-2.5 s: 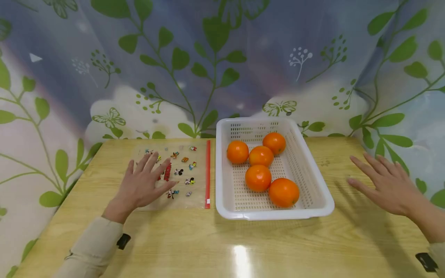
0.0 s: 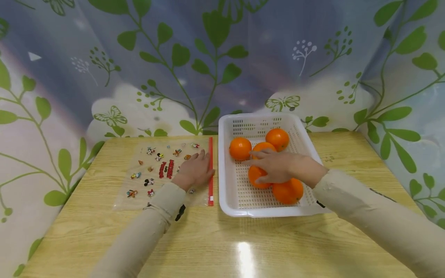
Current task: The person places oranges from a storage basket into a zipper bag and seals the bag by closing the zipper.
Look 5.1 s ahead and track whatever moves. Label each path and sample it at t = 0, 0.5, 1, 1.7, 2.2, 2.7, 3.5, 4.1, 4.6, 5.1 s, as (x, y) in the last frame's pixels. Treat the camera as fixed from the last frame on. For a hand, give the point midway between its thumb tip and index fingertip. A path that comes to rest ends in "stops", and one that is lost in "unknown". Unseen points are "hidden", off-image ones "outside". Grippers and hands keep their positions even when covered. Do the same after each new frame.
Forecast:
clear cartoon-print zipper bag with red seal: (168, 172) (168, 172) (168, 172) (166, 169) (172, 163) (178, 161) (183, 163) (184, 162) (185, 158) (183, 158)
orange: (261, 175) (260, 175) (260, 174) (260, 165) (235, 146) (208, 142) (214, 143) (212, 144) (167, 168) (168, 169)
left hand: (213, 160) (209, 169) (209, 167) (194, 144) (191, 137) (191, 133) (194, 132) (194, 127) stops
right hand: (248, 171) (253, 179) (256, 175) (256, 164) (235, 146) (210, 140) (213, 140) (211, 141) (221, 142) (269, 164)

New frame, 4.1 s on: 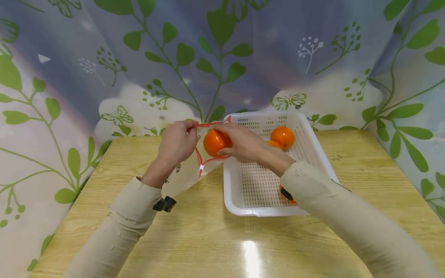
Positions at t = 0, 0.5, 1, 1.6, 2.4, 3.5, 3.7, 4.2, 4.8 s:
orange: (217, 143) (172, 167) stops
orange: (292, 192) (292, 192) (292, 192) (293, 190) (292, 183) (228, 146) (225, 148) (219, 150) (216, 150)
right hand: (216, 140) (226, 141) (274, 163) (286, 188) (287, 183) (224, 144) (221, 146) (219, 148) (217, 146)

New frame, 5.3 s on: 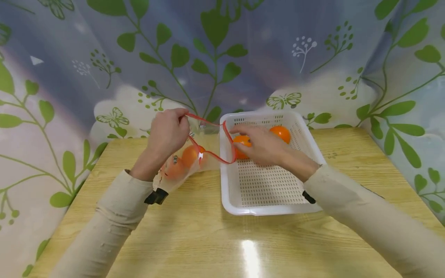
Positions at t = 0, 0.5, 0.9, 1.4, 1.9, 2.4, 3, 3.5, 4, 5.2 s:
clear cartoon-print zipper bag with red seal: (189, 156) (195, 154) (195, 154) (196, 155) (199, 157) (199, 163) (206, 168) (206, 169) (207, 169) (204, 168)
orange: (173, 168) (180, 175) (185, 176) (186, 176) (186, 177) (186, 178) (190, 179) (190, 181) hidden hidden
orange: (266, 152) (265, 152) (264, 152) (266, 155) (265, 124) (233, 137) (225, 155) (221, 161) (193, 191) (193, 192)
left hand: (189, 115) (185, 108) (187, 109) (191, 111) (197, 113) (205, 119) (214, 125) (213, 135) stops
right hand: (232, 139) (264, 146) (256, 153) (260, 154) (261, 122) (231, 132) (225, 148) (222, 154) (221, 155) (268, 135)

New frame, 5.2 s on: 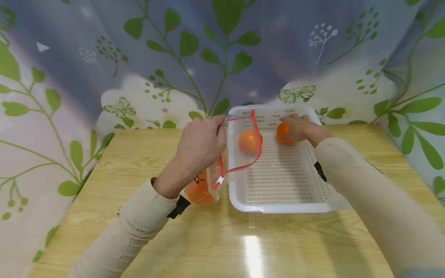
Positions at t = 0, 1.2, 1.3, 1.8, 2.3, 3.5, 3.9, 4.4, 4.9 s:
clear cartoon-print zipper bag with red seal: (212, 164) (211, 161) (212, 161) (211, 158) (212, 157) (205, 156) stops
orange: (288, 133) (285, 125) (284, 119) (262, 113) (247, 134) (212, 152) stops
orange: (250, 141) (250, 141) (250, 141) (250, 141) (250, 141) (250, 141) (247, 139) (249, 139) (264, 111)
left hand: (222, 128) (220, 117) (220, 117) (218, 114) (218, 113) (199, 107) (204, 110) stops
right hand: (279, 130) (282, 125) (280, 119) (262, 116) (246, 136) (257, 141) (240, 141) (243, 140) (261, 110)

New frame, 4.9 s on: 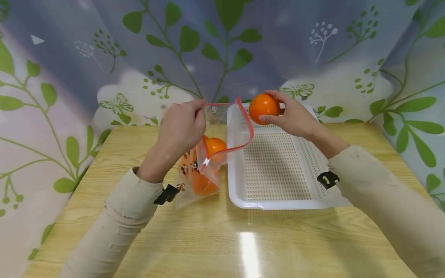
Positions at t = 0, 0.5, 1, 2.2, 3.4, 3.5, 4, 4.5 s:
clear cartoon-print zipper bag with red seal: (207, 154) (206, 154) (206, 153) (207, 154) (204, 153) (203, 152) (197, 147) (201, 147)
orange: (204, 179) (205, 179) (207, 180) (205, 179) (206, 176) (208, 176) (214, 165) (217, 162)
orange: (264, 109) (248, 112) (235, 133) hidden hidden hidden hidden hidden
left hand: (206, 106) (206, 107) (207, 106) (207, 108) (187, 106) (182, 106) (166, 112) (195, 107)
right hand: (260, 108) (247, 111) (234, 131) (233, 161) (220, 143) (219, 141) (212, 119) (209, 118)

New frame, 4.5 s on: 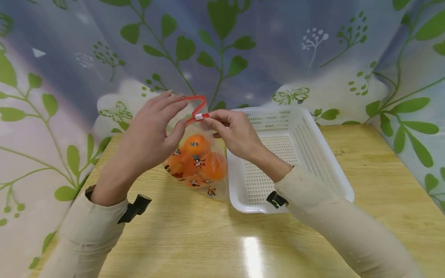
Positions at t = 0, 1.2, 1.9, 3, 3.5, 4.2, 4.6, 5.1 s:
clear cartoon-print zipper bag with red seal: (197, 152) (198, 159) (192, 158) (183, 163) (183, 170) (185, 164) stops
orange: (213, 167) (216, 168) (217, 166) (212, 168) (209, 176) (208, 173) (209, 171) hidden
left hand: (190, 113) (190, 127) (153, 136) (121, 142) (124, 144) (143, 133) (153, 130) (189, 168)
right hand: (204, 123) (214, 130) (224, 129) (228, 132) (224, 135) (224, 121) (222, 126) (196, 167)

